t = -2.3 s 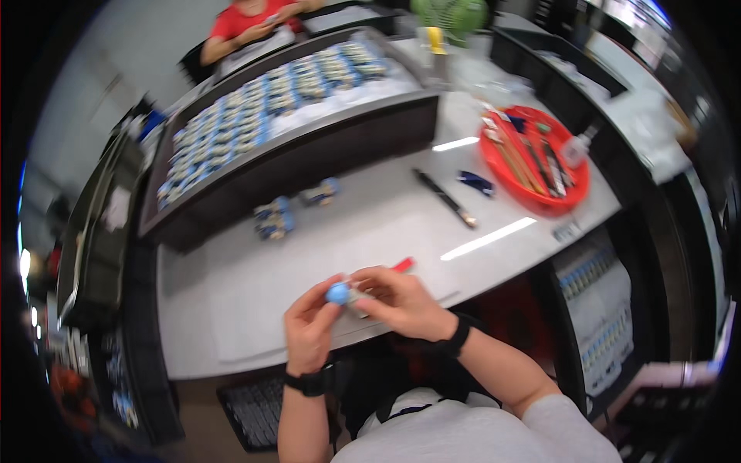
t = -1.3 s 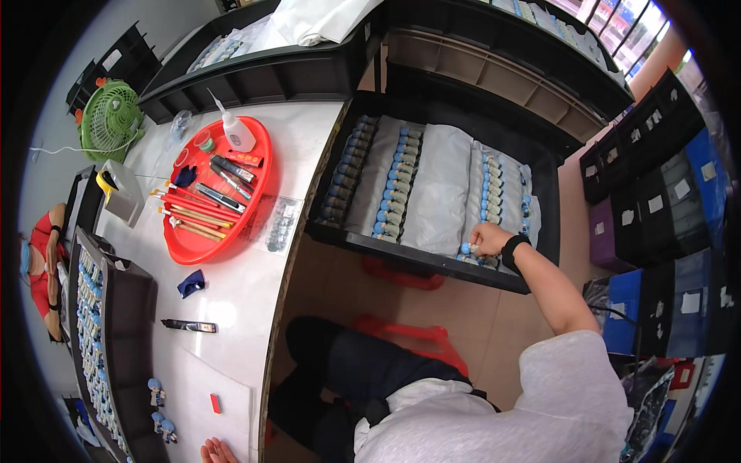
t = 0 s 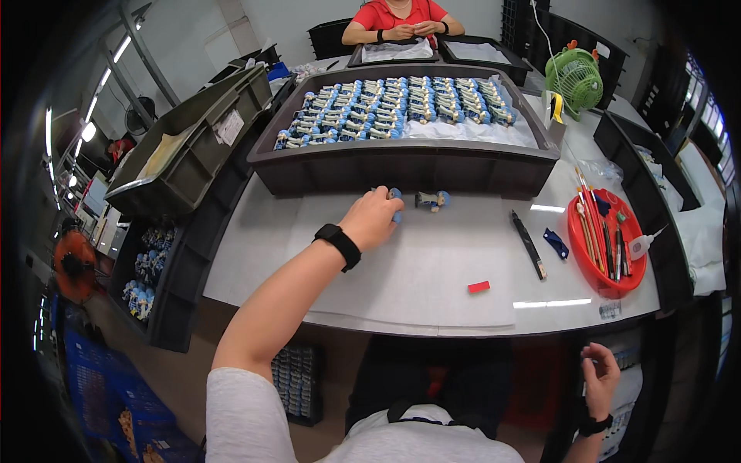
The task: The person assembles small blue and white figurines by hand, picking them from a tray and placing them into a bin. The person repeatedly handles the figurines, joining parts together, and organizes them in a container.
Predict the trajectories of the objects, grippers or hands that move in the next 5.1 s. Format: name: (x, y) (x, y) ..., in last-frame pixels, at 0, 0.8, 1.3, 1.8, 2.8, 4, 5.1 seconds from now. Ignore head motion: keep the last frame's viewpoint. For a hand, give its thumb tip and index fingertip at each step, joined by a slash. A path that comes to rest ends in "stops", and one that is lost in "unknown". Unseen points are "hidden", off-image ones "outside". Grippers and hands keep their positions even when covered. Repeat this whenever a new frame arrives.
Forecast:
blue-haired figurine: (388, 215) (426, 288) (427, 285) (428, 286) (424, 289) (571, 433) hidden
left hand: (390, 222)/(397, 209) (407, 267)/(423, 264) (415, 278)/(419, 260) (411, 272)/(422, 262) (411, 287)/(416, 269) (373, 270)/(381, 258) (395, 213)/(399, 196)
right hand: (587, 362)/(591, 346) (443, 295)/(436, 280) (436, 305)/(447, 273) (430, 313)/(443, 274) (438, 298)/(437, 279) (571, 437)/(576, 431) (616, 383)/(621, 374)

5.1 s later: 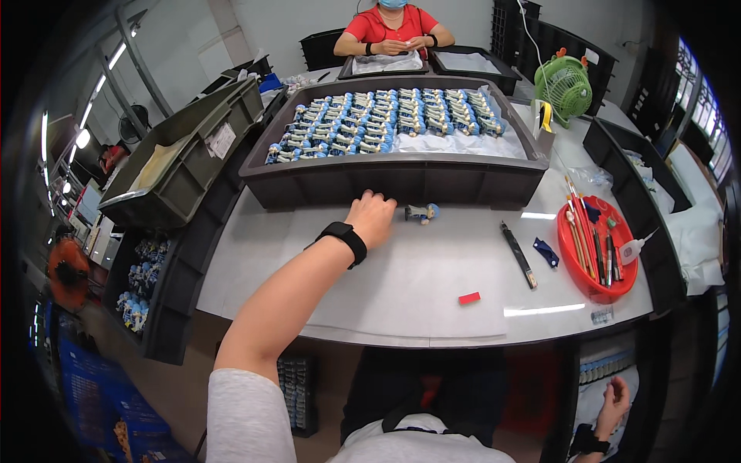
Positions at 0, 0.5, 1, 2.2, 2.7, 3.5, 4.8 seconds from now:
blue-haired figurine: (377, 206) (408, 287) (417, 299) (418, 303) (428, 306) (578, 438) hidden
left hand: (385, 225)/(388, 208) (404, 275)/(410, 266) (407, 294)/(413, 277) (404, 302)/(408, 277) (383, 301)/(388, 280) (366, 290)/(373, 275) (429, 224)/(432, 213)
right hand: (611, 389)/(616, 379) (487, 328)/(488, 316) (437, 315)/(437, 291) (450, 305)/(440, 288) (433, 315)/(434, 292) (572, 443)/(579, 439) (607, 375)/(610, 367)

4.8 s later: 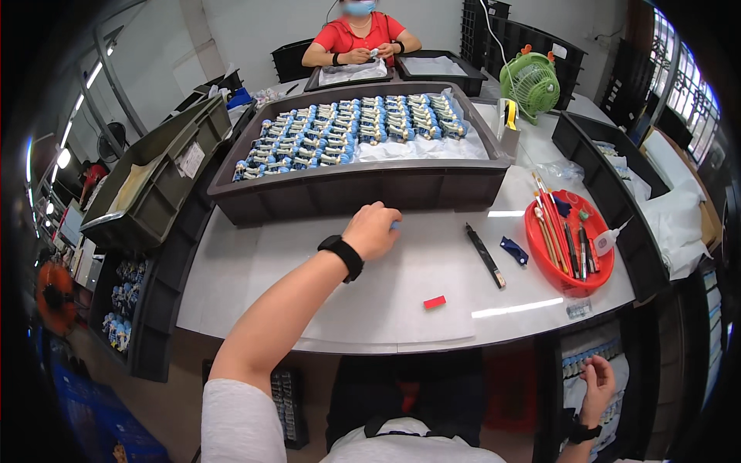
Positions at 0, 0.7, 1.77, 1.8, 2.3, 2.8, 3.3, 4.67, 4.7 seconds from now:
blue-haired figurine: (388, 223) (389, 302) (394, 309) (393, 309) (396, 316) (600, 407) (575, 423) hidden hidden
left hand: (394, 231)/(396, 220) (376, 298)/(382, 280) (377, 300)/(385, 287) (376, 302)/(384, 287) (360, 311)/(363, 285) (343, 297)/(350, 283) (342, 292)/(346, 277) (382, 305)/(389, 295) (382, 304)/(389, 294)
right hand: (590, 367)/(593, 359) (408, 313)/(405, 291) (417, 314)/(413, 292) (419, 311)/(412, 293) (402, 328)/(402, 305) (592, 411)/(603, 404) (571, 421)/(574, 420) (471, 297)/(472, 285) (471, 297)/(473, 286)

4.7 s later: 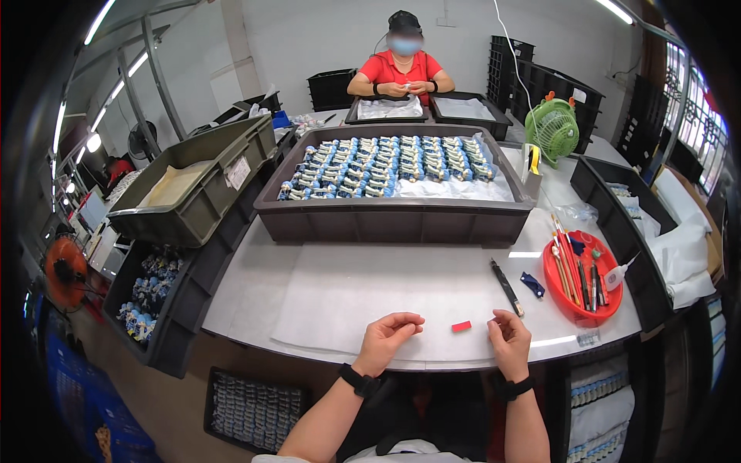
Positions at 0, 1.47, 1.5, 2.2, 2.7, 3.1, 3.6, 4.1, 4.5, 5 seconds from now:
left hand: (412, 326)/(419, 317) (378, 208)/(393, 177) (378, 210)/(394, 178) (370, 214)/(392, 188) (374, 214)/(392, 187) (370, 210)/(397, 190) (364, 212)/(391, 207) (370, 214)/(393, 202) (366, 213)/(393, 203) (361, 207)/(387, 207)
right hand: (493, 323)/(494, 314) (493, 336)/(495, 328) (493, 336)/(495, 328) (490, 340)/(492, 332) (490, 339)/(491, 333) (490, 339)/(491, 332) (490, 339)/(492, 332) (489, 340)/(491, 331) (471, 351)/(471, 331) (476, 347)/(467, 319)

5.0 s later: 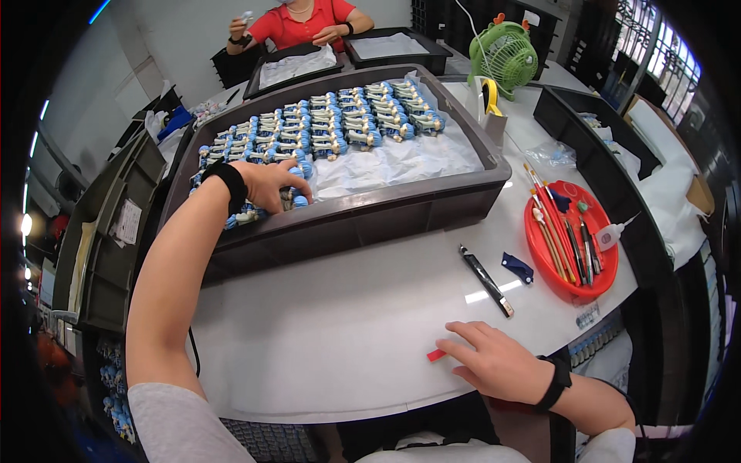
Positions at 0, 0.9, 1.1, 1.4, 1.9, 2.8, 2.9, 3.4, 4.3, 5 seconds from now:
small red block: (438, 354) (469, 298) stops
bunch of blue-haired figurines: (291, 197) (296, 194) (294, 191) (266, 165) (416, 305) stops
left hand: (275, 215)/(309, 202) (285, 217)/(311, 204) (282, 214)/(309, 201) (269, 198)/(275, 161) (397, 342)/(418, 325) (248, 229)/(289, 179) (251, 231)/(293, 181) (258, 229)/(289, 198) (250, 230)/(279, 212) (250, 230)/(269, 222)
right hand: (462, 372)/(444, 345) (485, 356)/(486, 335) (489, 352)/(488, 342) (481, 353)/(479, 347) stops

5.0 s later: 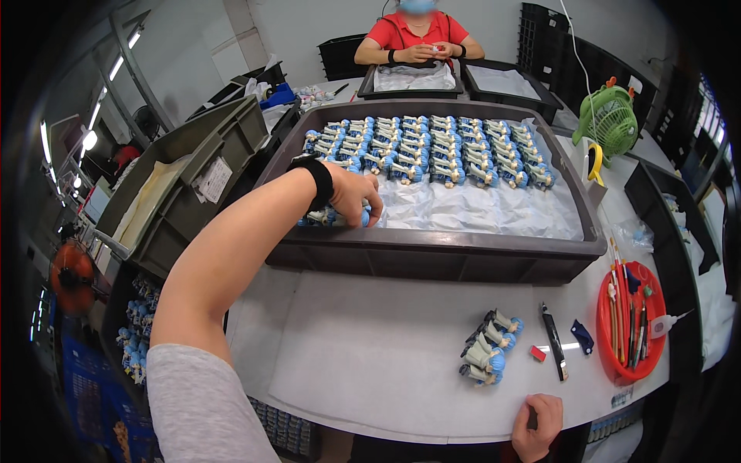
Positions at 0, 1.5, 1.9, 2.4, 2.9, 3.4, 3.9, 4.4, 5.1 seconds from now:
bunch of blue-haired figurines: (358, 213) (446, 340) (441, 349) stops
blue-haired figurine: hidden hidden (405, 425) (405, 425) (406, 411) (423, 379) stops
bunch of blue-haired figurines: hidden hidden hidden (333, 210) (335, 206) (339, 181) (350, 194) (335, 174) (386, 360)
left hand: (348, 230)/(368, 227) (414, 372)/(440, 371) (421, 294)/(455, 259) (322, 225)/(354, 211) (319, 216)/(345, 211) (333, 200)/(340, 177) (331, 214)/(361, 185) (327, 194)/(344, 168) (392, 352)/(425, 323)
right hand: (531, 404)/(532, 400) (531, 402)/(532, 398) (533, 403)/(535, 398) (529, 405)/(531, 397) (422, 428)/(392, 408) (520, 416)/(525, 395) (533, 410)/(535, 400) stops

